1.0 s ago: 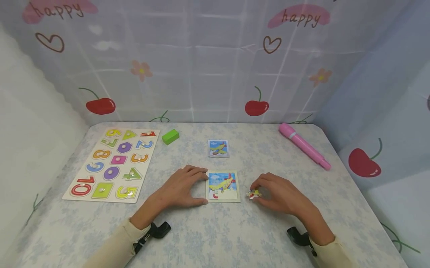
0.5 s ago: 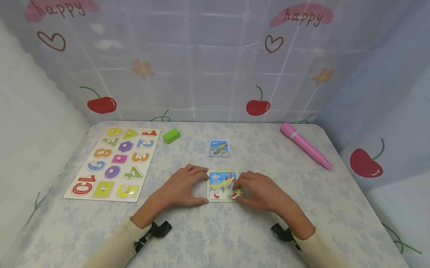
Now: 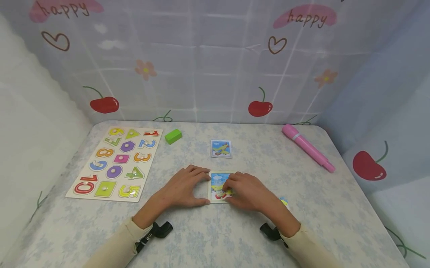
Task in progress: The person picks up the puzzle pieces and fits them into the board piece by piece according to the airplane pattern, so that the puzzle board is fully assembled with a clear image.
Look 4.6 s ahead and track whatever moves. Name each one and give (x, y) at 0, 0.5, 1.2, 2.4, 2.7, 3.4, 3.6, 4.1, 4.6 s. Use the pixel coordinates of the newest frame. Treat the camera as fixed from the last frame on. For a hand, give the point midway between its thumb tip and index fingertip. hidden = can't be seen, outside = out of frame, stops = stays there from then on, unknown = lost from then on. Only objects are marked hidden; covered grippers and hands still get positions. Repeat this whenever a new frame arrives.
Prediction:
yellow and blue puzzle piece: (284, 203) (284, 203) hidden (284, 203) (283, 203) (274, 201) (270, 199) (256, 195) (242, 194)
right hand: (228, 197) (226, 199) (242, 196) (283, 206) (284, 207) (274, 204) (271, 202) (257, 198) (243, 198)

